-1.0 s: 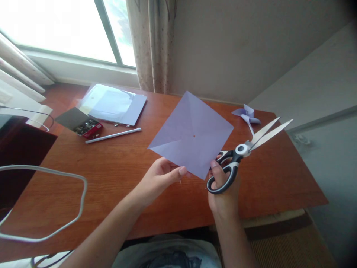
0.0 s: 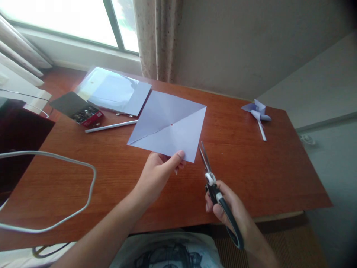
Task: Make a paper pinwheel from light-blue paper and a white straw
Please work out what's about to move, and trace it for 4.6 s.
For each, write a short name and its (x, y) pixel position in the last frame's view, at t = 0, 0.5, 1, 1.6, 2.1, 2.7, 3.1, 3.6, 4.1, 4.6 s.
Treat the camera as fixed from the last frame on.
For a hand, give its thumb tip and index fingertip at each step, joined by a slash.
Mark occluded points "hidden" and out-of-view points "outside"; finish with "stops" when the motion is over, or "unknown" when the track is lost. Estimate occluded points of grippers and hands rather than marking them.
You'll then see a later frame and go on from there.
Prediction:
square sheet of light-blue paper: (171, 125) (181, 127) stops
black-and-white scissors: (211, 180) (204, 186) (201, 186) stops
left hand: (186, 153)/(184, 165) (189, 159)/(189, 171) stops
right hand: (213, 202)/(208, 198) (210, 211)/(201, 204) (206, 214)/(199, 208) (206, 210)/(200, 209) (204, 208)/(199, 206) (202, 207)/(200, 207) (202, 206)/(201, 207) (200, 205)/(202, 208) stops

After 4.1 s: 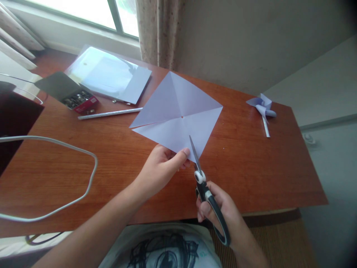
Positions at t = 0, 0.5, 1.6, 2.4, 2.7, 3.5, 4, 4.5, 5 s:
square sheet of light-blue paper: (181, 117) (181, 117) (180, 117) (187, 123) (188, 124) (187, 127) stops
left hand: (191, 151)/(188, 165) (192, 151)/(190, 165) (191, 152)/(189, 163) (197, 159)/(194, 167) (196, 156)/(192, 170) (197, 163)/(195, 172) stops
right hand: (199, 201)/(200, 202) (198, 202)/(200, 202) (196, 203)/(198, 201) (206, 205)/(199, 201) (203, 200)/(196, 198) (200, 195)/(199, 197) stops

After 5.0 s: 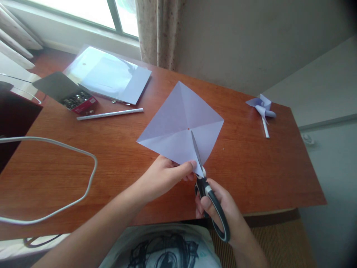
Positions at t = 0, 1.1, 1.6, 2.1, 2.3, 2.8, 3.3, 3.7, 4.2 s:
square sheet of light-blue paper: (187, 129) (187, 129) (187, 129) (187, 130) (187, 130) (186, 130) (184, 126) (179, 136) (204, 180)
black-and-white scissors: (202, 178) (202, 178) (202, 178) (202, 178) (201, 178) (201, 178) (200, 182) (222, 198) (250, 155)
left hand: (197, 165)/(195, 175) (198, 165)/(195, 175) (198, 164)/(194, 175) (197, 165)/(195, 174) (198, 165)/(194, 174) (198, 165)/(194, 175) (194, 164)/(190, 172) (188, 161)/(184, 172) unknown
right hand: (199, 196)/(200, 198) (198, 198)/(198, 197) (197, 197)/(199, 198) (197, 197)/(198, 198) (198, 196)/(198, 196) (197, 197)/(198, 197) (203, 212)/(198, 203) (234, 233)/(218, 217) (249, 176)/(233, 172)

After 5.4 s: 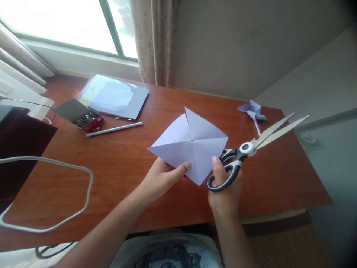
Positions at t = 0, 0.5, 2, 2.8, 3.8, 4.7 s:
square sheet of light-blue paper: (191, 141) (178, 133) stops
black-and-white scissors: (245, 149) (225, 163) (200, 188) stops
left hand: (193, 164)/(187, 166) (181, 153)/(177, 164) stops
right hand: (215, 156)/(218, 155) (220, 185)/(211, 191) (202, 212)/(198, 207) (202, 210)/(199, 207) (200, 208)/(199, 208) (199, 208)/(201, 209)

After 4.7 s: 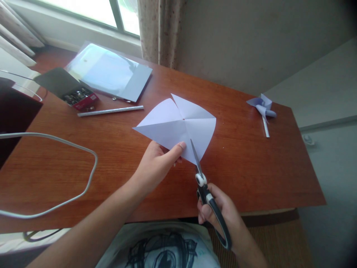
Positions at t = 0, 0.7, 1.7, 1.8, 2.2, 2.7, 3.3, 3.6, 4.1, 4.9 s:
square sheet of light-blue paper: (182, 121) (182, 121) (181, 121) (181, 121) (181, 122) (182, 123) (186, 126) (190, 130) stops
left hand: (186, 144)/(181, 153) (187, 144)/(182, 153) (186, 144)/(182, 153) (186, 144)/(182, 153) (186, 144)/(181, 152) (186, 144)/(181, 153) (191, 148)/(186, 155) (194, 152)/(190, 155) (194, 155)/(188, 161) (193, 154)/(188, 161)
right hand: (200, 203)/(201, 203) (200, 203)/(201, 202) (197, 203)/(200, 204) (197, 203)/(200, 204) (197, 202)/(199, 203) (205, 207)/(199, 207) (204, 201)/(198, 196) (204, 199)/(199, 196) (204, 197)/(199, 195) (202, 196)/(199, 194)

